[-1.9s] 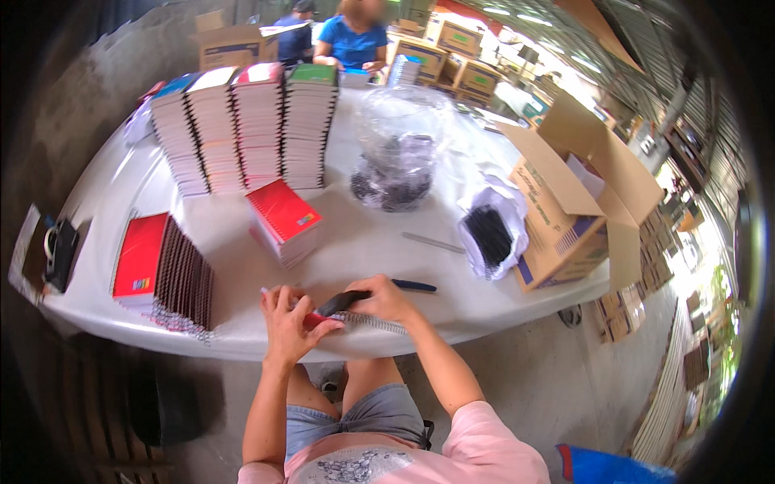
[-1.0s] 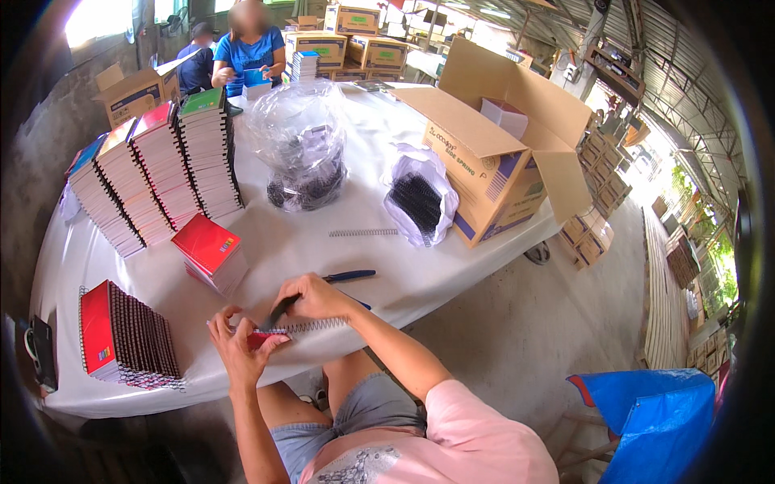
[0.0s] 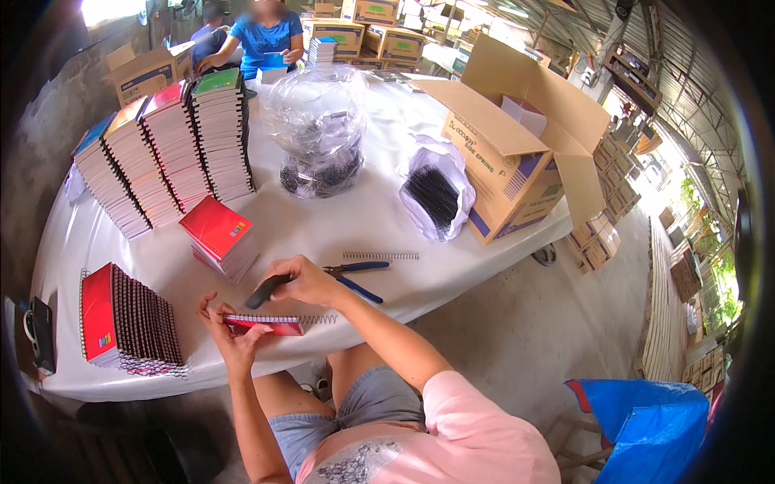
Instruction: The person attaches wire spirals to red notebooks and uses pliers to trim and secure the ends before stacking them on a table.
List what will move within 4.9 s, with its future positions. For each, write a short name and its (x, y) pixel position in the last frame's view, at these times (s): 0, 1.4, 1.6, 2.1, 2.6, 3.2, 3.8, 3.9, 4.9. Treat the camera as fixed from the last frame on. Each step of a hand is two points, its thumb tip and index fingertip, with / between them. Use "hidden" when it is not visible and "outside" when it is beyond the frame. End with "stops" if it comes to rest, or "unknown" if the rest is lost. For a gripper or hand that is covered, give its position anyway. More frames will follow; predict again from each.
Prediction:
red notebook: (264, 327) (271, 323) (263, 318) (259, 307) (234, 306) (233, 308) (169, 357) (153, 361) (105, 303)
black rubber pad: (266, 290) (271, 244) (285, 250) stops
blue-handled pliers: (354, 277) (354, 277) (354, 277) (338, 280) (262, 351) (274, 350) hidden hidden (296, 314)
black wire spiral: (279, 319) (269, 311) (261, 305) (263, 298) (244, 300) (236, 299) (152, 336) (136, 341) (120, 298)
left hand: (271, 329)/(229, 309) (241, 311)/(233, 305) (244, 312)/(223, 300) (261, 314)/(248, 310) (257, 327)/(239, 325) (254, 325)/(235, 331) (134, 384)/(116, 376) (125, 388)/(108, 381) (88, 342)/(93, 318)
right hand: (273, 294)/(261, 288) (297, 232)/(286, 229) (335, 238)/(330, 211) (356, 286)/(360, 272) (286, 355)/(272, 326) (294, 354)/(277, 339) (249, 295)/(230, 243) (232, 296)/(216, 239) (113, 254)/(114, 244)

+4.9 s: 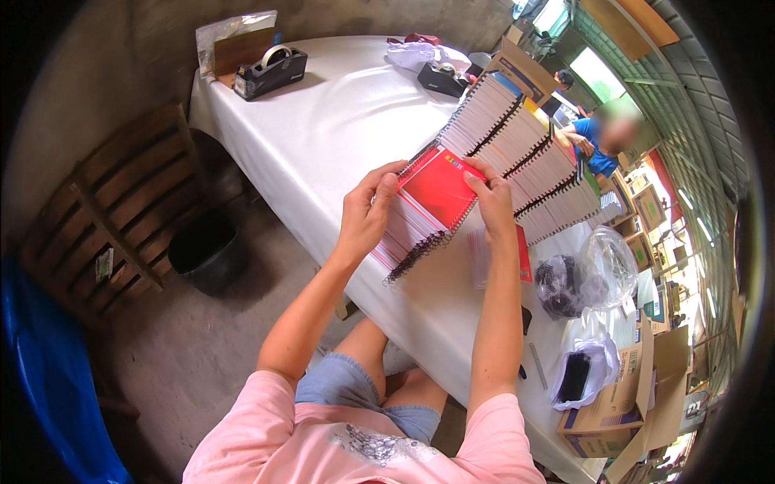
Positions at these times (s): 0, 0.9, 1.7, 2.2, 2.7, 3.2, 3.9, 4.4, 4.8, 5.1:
red notebook: (522, 254) (522, 254) (484, 312) (457, 324) (463, 323) (465, 322) (463, 323) (464, 325) (456, 323) (455, 327)
black rubber pad: (526, 321) (526, 321) (526, 321) (526, 321) (526, 321) (526, 321) (504, 353) (518, 360) (492, 343) (486, 326)
black wire spiral: (538, 365) (538, 365) (538, 365) (529, 353) (503, 357) (499, 358) (497, 363) (504, 374) (505, 373) (491, 357)
left hand: (396, 175)/(405, 167) (337, 183)/(340, 146) (486, 304)/(490, 296) (479, 352)/(477, 323) (483, 350)/(483, 323) (488, 354)/(483, 322) (486, 355)/(478, 328) (481, 355)/(473, 328) (475, 347)/(468, 316) (468, 342)/(461, 309)
right hand: (467, 172)/(466, 164) (502, 191)/(513, 183) (519, 334)/(530, 323) (513, 352)/(517, 341) (499, 356)/(495, 347) (497, 353)/(493, 347) (502, 346)/(499, 339) (501, 348)/(499, 336) (499, 343)/(499, 330) (486, 335)/(490, 319)

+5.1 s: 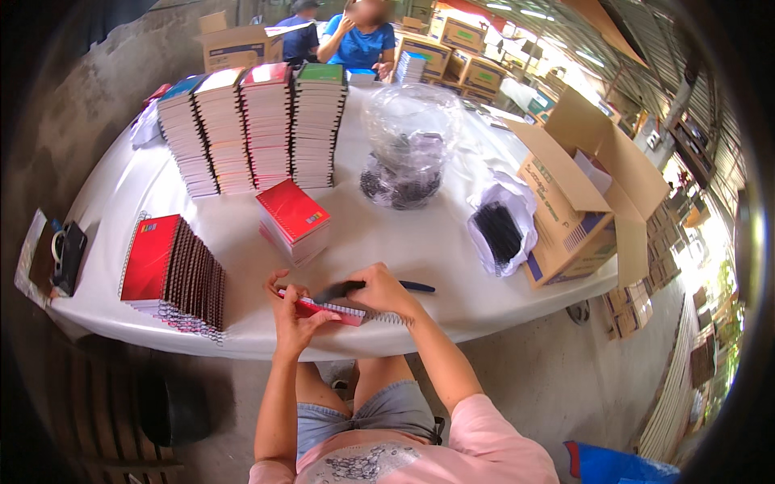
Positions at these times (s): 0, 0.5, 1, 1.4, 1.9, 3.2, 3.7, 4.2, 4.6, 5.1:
red notebook: (325, 310) (319, 314) (311, 316) (320, 310) (333, 294) (307, 289) (285, 303) (139, 258) (127, 280) (130, 274)
black rubber pad: (338, 290) (317, 305) (296, 292) (373, 224) (418, 239) stops
blue-handled pliers: (414, 287) (414, 287) (414, 287) (414, 287) (416, 293) (322, 350) (417, 283) (429, 288) stops
black wire spiral: (363, 315) (356, 316) (339, 317) (326, 304) (336, 280) (313, 282) (267, 280) (117, 237) (111, 273) (114, 266)
left hand: (337, 318)/(304, 298) (328, 321)/(279, 282) (324, 326)/(285, 283) (284, 292)/(278, 283) (290, 300)/(280, 293) (312, 315)/(300, 309) (249, 301)/(241, 280) (121, 316)/(99, 293) (146, 287)/(120, 270) (155, 279)/(126, 259)
right hand: (349, 295)/(335, 282) (328, 298)/(316, 287) (311, 297)/(300, 286) (396, 237)/(389, 225) (396, 307)/(408, 279) (351, 351)/(332, 334) (413, 288)/(420, 262) (214, 183)/(218, 150) (171, 202)/(171, 188) (183, 178)/(171, 191)

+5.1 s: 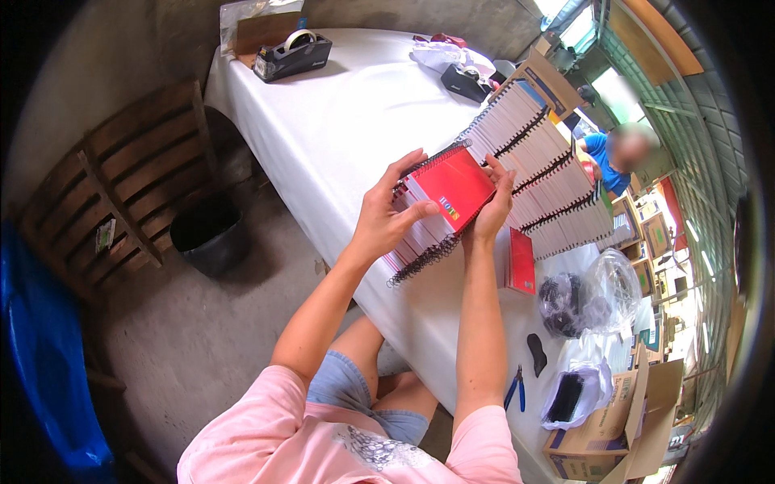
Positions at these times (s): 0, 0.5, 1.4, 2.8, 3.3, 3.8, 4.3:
red notebook: (522, 260) (522, 260) (520, 253) (456, 337) (456, 328) (453, 323) (456, 332)
bunch of black wire spirals: hidden hidden hidden (564, 387) (540, 386) (545, 388) (551, 391)
left hand: (439, 205)/(420, 154) (432, 200)/(413, 154) (326, 194)/(330, 181) (470, 366)/(469, 345) (470, 353)/(469, 333) (470, 350)/(471, 331) (473, 361)/(474, 341)
right hand: (512, 171)/(481, 156) (525, 177)/(497, 156) (509, 251)/(526, 241) (549, 393)/(572, 391) (556, 377)/(560, 375) (556, 365)/(567, 347) (499, 369)/(505, 358)

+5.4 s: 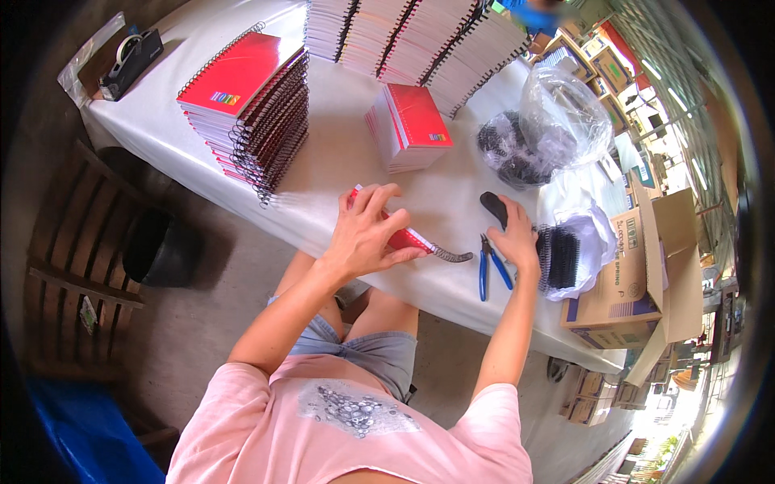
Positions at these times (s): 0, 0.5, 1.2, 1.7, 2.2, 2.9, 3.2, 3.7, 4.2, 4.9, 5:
red notebook: (391, 226) (391, 230) (391, 228) (406, 235) (401, 232) (396, 234) (393, 233) (394, 224) (405, 220) (396, 189) (395, 189)
black rubber pad: (495, 208) (499, 228) (476, 260) (444, 223) (439, 227) (434, 210) (403, 211) (426, 187) stops
blue-handled pliers: (492, 264) (492, 264) (492, 264) (492, 264) (492, 264) (492, 264) (492, 264) (492, 269) (485, 257) (410, 270) (402, 270)
black wire spiral: (447, 254) (445, 276) (451, 284) (450, 265) (438, 252) (409, 237) (403, 232) (400, 213) (411, 214) (416, 194) (414, 194)
left hand: (421, 255)/(400, 226) (421, 260)/(396, 226) (422, 264)/(397, 232) (420, 255)/(397, 222) (416, 245)/(391, 208) (408, 247)/(373, 184) (405, 247)/(368, 182) (380, 206)/(371, 196) (390, 217)/(377, 212) (399, 229)/(379, 221) (399, 229)/(379, 222)
right hand: (498, 220)/(502, 197) (507, 232)/(506, 220) (459, 247)/(450, 241) (453, 238)/(443, 220) (445, 232)/(439, 222) (419, 213)/(409, 197) (410, 210)/(398, 195) (464, 257)/(479, 228) (473, 268)/(488, 245) (402, 283)/(401, 255) (404, 283)/(399, 256)

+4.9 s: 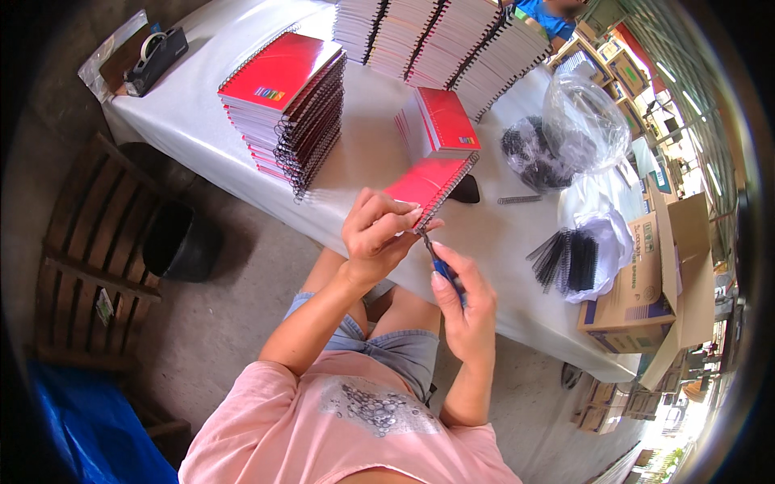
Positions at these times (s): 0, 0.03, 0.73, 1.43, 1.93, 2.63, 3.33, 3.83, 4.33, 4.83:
red notebook: (427, 188) (426, 187) (443, 205) (413, 12) (276, 72) stops
red notebook: (448, 119) (448, 119) (448, 119) (448, 119) (448, 119) (448, 119) (460, 115) (390, 194) (385, 209) (393, 209)
blue-handled pliers: (441, 265) (433, 265) (520, 281) hidden hidden (520, 271) stops
black wire spiral: (448, 192) (445, 192) (441, 170) (355, 111) (302, 82) stops
black wire spiral: (519, 200) (519, 200) (519, 200) (519, 200) (519, 200) (519, 200) (519, 200) (516, 202) (489, 221) (473, 242)
left hand: (429, 226)/(411, 217) (429, 226)/(411, 219) (378, 186)/(366, 146) (222, 110)/(201, 89) (270, 107)/(240, 73) (252, 108)/(219, 79) (386, 193)/(375, 145) (391, 198)/(402, 194) (420, 235)/(399, 208) (428, 234)/(406, 215)
right hand: (433, 277)/(431, 251) (434, 278)/(429, 252) (489, 248)/(504, 219) outside outside (344, 19)/(316, 35) (468, 128)/(482, 131) (516, 206)/(517, 192) (485, 225)/(489, 210) (476, 262)/(473, 256)

